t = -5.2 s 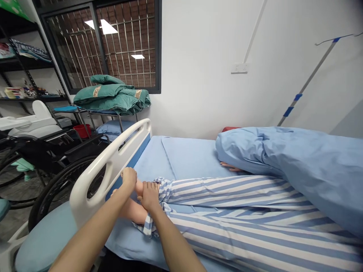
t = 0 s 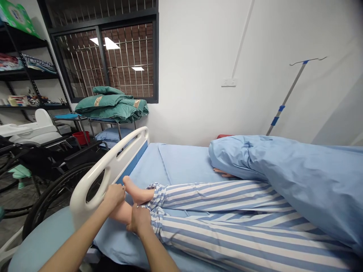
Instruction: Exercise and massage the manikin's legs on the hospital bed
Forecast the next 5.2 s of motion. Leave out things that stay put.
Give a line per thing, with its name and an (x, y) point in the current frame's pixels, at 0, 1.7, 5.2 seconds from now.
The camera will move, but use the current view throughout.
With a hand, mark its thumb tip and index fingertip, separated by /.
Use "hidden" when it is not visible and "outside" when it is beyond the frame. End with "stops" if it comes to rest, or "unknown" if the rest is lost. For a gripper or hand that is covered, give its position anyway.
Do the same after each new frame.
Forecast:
manikin's right foot: (137, 193) (137, 193) (131, 187)
right hand: (129, 229)/(135, 208) (129, 228)/(135, 208) (135, 204)/(139, 193)

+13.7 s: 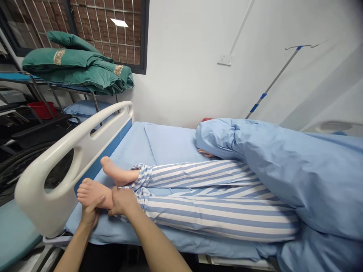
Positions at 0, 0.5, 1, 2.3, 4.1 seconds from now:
right hand: (109, 215)/(114, 193) (109, 215)/(114, 192) (112, 196)/(116, 181) (157, 200)/(160, 198) (139, 159)/(140, 165)

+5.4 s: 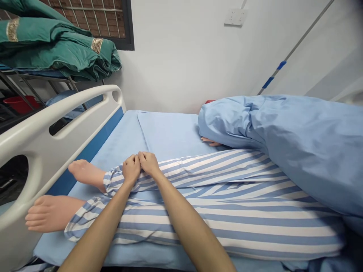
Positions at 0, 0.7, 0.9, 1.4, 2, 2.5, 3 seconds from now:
left hand: (137, 156)/(138, 164) (146, 152)/(148, 159) (147, 152)/(148, 160) (154, 151)/(153, 159) (159, 149)/(161, 156) (167, 146)/(168, 153) (172, 148)/(173, 156)
right hand: (140, 153)/(139, 163) (149, 147)/(148, 156) (148, 147)/(147, 156) (157, 147)/(155, 157) (163, 144)/(161, 154) (173, 144)/(172, 154) (176, 142)/(176, 152)

